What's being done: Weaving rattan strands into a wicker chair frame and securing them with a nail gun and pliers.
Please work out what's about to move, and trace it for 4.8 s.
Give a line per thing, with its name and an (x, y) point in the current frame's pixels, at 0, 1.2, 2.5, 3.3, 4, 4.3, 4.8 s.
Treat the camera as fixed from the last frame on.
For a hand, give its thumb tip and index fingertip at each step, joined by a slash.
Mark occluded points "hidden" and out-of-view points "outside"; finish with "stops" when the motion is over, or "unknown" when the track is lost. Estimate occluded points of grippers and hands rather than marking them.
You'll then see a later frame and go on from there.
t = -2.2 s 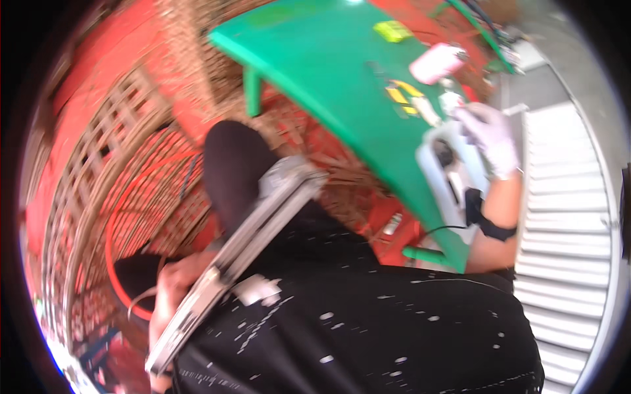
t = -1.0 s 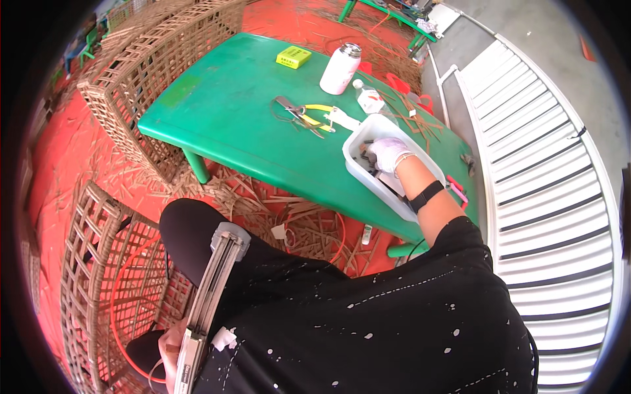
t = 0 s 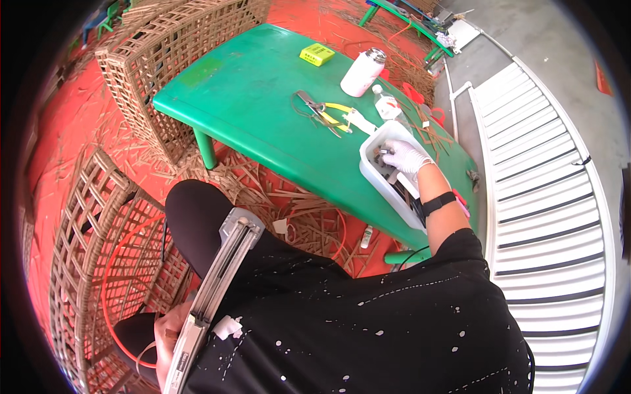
grey pneumatic nail gun: hidden (221, 292) (204, 301) (203, 316) (210, 286) (222, 281) (226, 268)
rattan strand: hidden (138, 357) (137, 358) (137, 354) (138, 352) (138, 351) (127, 343)
strip of staples: (385, 151) hidden (199, 299) (194, 301) hidden hidden hidden
right hand: (382, 157)/(379, 156) (305, 153)/(300, 145) (232, 316)/(204, 314) (211, 308)/(204, 298) (234, 260)/(224, 248) (251, 243)/(245, 221) (277, 210)/(248, 184)

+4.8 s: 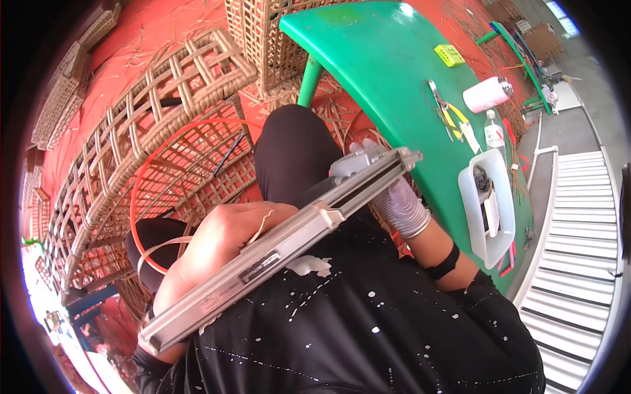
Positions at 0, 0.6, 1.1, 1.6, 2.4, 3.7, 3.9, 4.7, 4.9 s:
grey pneumatic nail gun: (320, 209) (295, 177) (240, 91) (298, 50) (261, 82) outside hidden (116, 39) (67, 103)
orange air hose: (143, 167) (149, 186) (124, 222) (177, 247) (193, 284) (326, 102) (316, 69) (176, 268) (127, 270)
rattan strand: (158, 246) (170, 244) (159, 269) (150, 294) (150, 294) (166, 289) (178, 287) (166, 304) (168, 306)
left hand: (291, 253)/(305, 215) (250, 241)/(253, 217) (225, 197)/(219, 143) (66, 275)/(70, 231) (96, 186)/(126, 143) (88, 298)/(89, 293) (107, 298)/(110, 294) (96, 257)/(106, 253) (89, 239)/(95, 239)
right hand: (397, 176)/(364, 138) (355, 183)/(351, 148) (261, 94)/(253, 109) (315, 59)/(321, 76) (273, 104)/(270, 110) (479, 1)/(472, 11) unknown

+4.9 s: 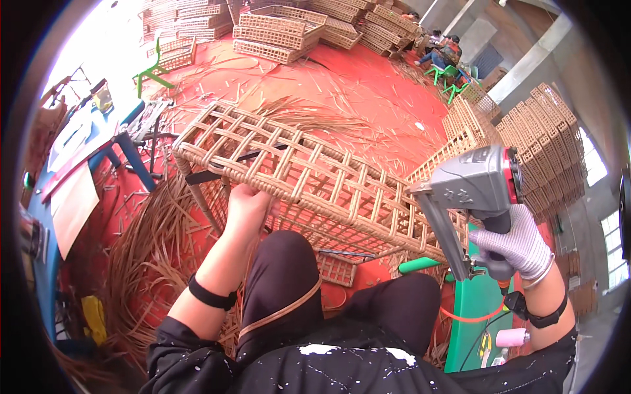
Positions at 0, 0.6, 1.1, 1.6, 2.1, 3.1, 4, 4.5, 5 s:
grey pneumatic nail gun: (468, 197) (410, 128) (373, 111) (365, 112) (359, 114) (362, 108) (362, 118) (359, 114) (365, 119)
woven wicker frame: (311, 177) (308, 177) (307, 177) (305, 173) (308, 170) (305, 176) (305, 170) (303, 170) (295, 167)
orange air hose: (468, 319) (450, 267) (420, 250) (413, 257) (412, 263) (388, 306) (380, 330) (380, 332) (394, 333)
left hand: (274, 183)/(276, 191) (297, 163)/(303, 165) (302, 162)/(303, 166) (303, 153)/(314, 168) (311, 153)/(319, 162) (315, 160)/(321, 167) (314, 155)/(320, 150) (315, 156)/(319, 154) (311, 151)/(314, 145)
right hand: (475, 235)/(475, 214) (425, 167)/(420, 149) (385, 144)/(391, 136) (375, 148)/(380, 135) (363, 147)/(377, 143) (365, 121)/(381, 128) (356, 135)/(371, 143) (353, 129)/(367, 137) (356, 128)/(364, 137)

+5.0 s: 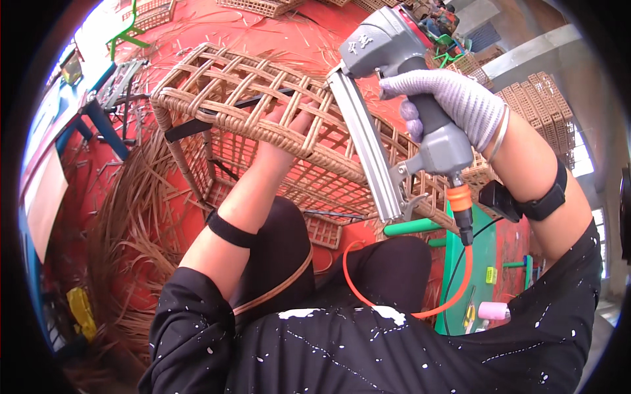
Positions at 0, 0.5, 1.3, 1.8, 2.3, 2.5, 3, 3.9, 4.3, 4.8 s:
grey pneumatic nail gun: (394, 74) (537, 151) (540, 227) (436, 78) (391, 67) (391, 69) (385, 69) (385, 63) (391, 63) (480, 113)
woven wicker frame: (286, 123) (298, 140) (295, 150) (292, 137) (293, 131) (295, 129) (298, 124) (307, 122) (308, 120) (314, 153)
orange air hose: (419, 315) (563, 344) (568, 299) (537, 328) (408, 347) (406, 352) (375, 358) (388, 339) (402, 317) (463, 335)
rattan strand: (279, 287) (269, 277) (293, 285) (293, 301) (290, 306) (294, 305) (293, 307) (296, 305) (295, 306) (292, 276)
left hand: (313, 105)/(315, 99) (288, 108)/(291, 107) (286, 103)/(288, 102) (312, 115)/(320, 115) (326, 115)/(328, 121) (327, 113)/(330, 122) (329, 109)/(330, 108) (330, 105)/(331, 105) (328, 104)/(331, 106) (292, 164)/(286, 148)
right hand: (385, 83)/(389, 94) (533, 174)/(520, 175) (537, 264)/(526, 242) (438, 114)/(441, 127) (396, 90)/(403, 98) (397, 93)/(407, 102) (386, 89)/(399, 97) (385, 88)/(404, 96) (394, 94)/(407, 93) (481, 135)/(481, 137)

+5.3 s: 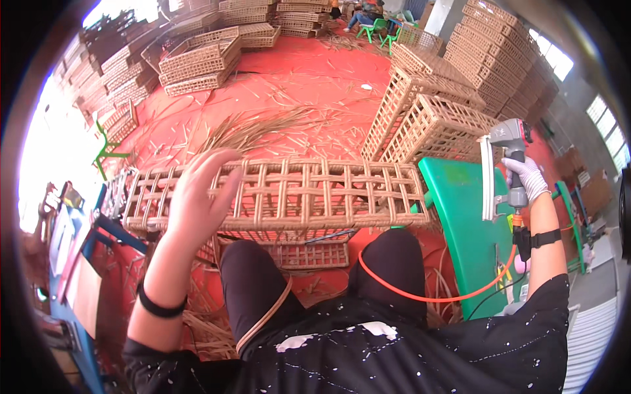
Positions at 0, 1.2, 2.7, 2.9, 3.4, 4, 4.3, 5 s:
grey pneumatic nail gun: (508, 153) (476, 162) (476, 201) stops
woven wicker frame: (276, 197) (287, 206) (288, 207) (291, 213) (299, 241) (298, 284) (288, 286) (293, 286)
yellow-handled pliers: (505, 279) (505, 279) (505, 279) (505, 279) (505, 279) (505, 279) (508, 272) (371, 217)
orange air hose: (434, 299) (445, 287) (444, 230) stops
left hand: (235, 172)/(235, 154) (276, 170)/(282, 160) (279, 167)/(283, 158) (274, 168)/(278, 163) (273, 195)/(283, 185) (301, 238)/(310, 227) (292, 240)/(304, 229) (294, 243)/(301, 229)
right hand: (504, 157)/(508, 163) (474, 177)/(481, 180) (447, 238)/(448, 233) (487, 262)/(498, 252) (507, 274)/(514, 264) (504, 287)/(517, 268) (511, 281)/(521, 268) (386, 225)/(389, 210)

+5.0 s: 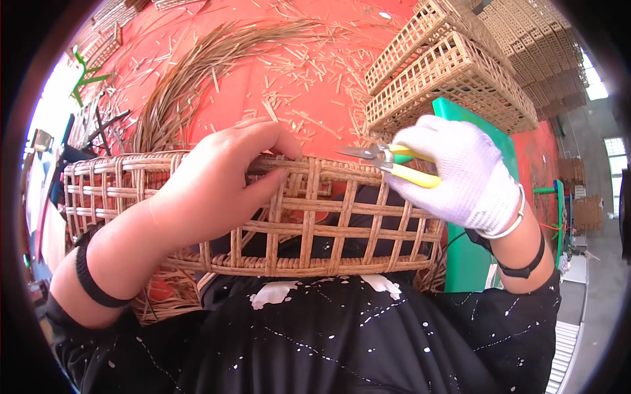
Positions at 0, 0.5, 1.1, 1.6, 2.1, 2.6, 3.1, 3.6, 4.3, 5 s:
woven wicker frame: (266, 217) (264, 220) (264, 220) (263, 219) (263, 217) (266, 215) (280, 161) (299, 107) (296, 106) (276, 108)
yellow-handled pliers: (389, 160) (359, 169) (350, 173) (351, 168) (344, 165) (454, 132) (506, 233) (501, 235) (492, 239) (492, 239)
orange air hose: (458, 192) (458, 192) (458, 192) (458, 192) (458, 192) (458, 192) (458, 192) (458, 192) (440, 202) (444, 205)
left hand: (268, 175)/(280, 156) (270, 177)/(281, 157) (268, 180)/(279, 162) (271, 175)/(280, 157) (274, 171)/(283, 138) (265, 179)/(275, 132) (224, 208)/(244, 157) (228, 131)/(272, 86) (224, 127)/(265, 79) (235, 120)/(270, 73)
right hand: (400, 171)/(409, 152) (371, 185)/(390, 165) (370, 193)/(382, 167) (374, 186)/(381, 157) (361, 181)/(372, 161) (434, 140)/(448, 108) (498, 228)/(512, 226) (489, 200)/(493, 193) (401, 211)/(401, 208) (396, 165)/(396, 161)

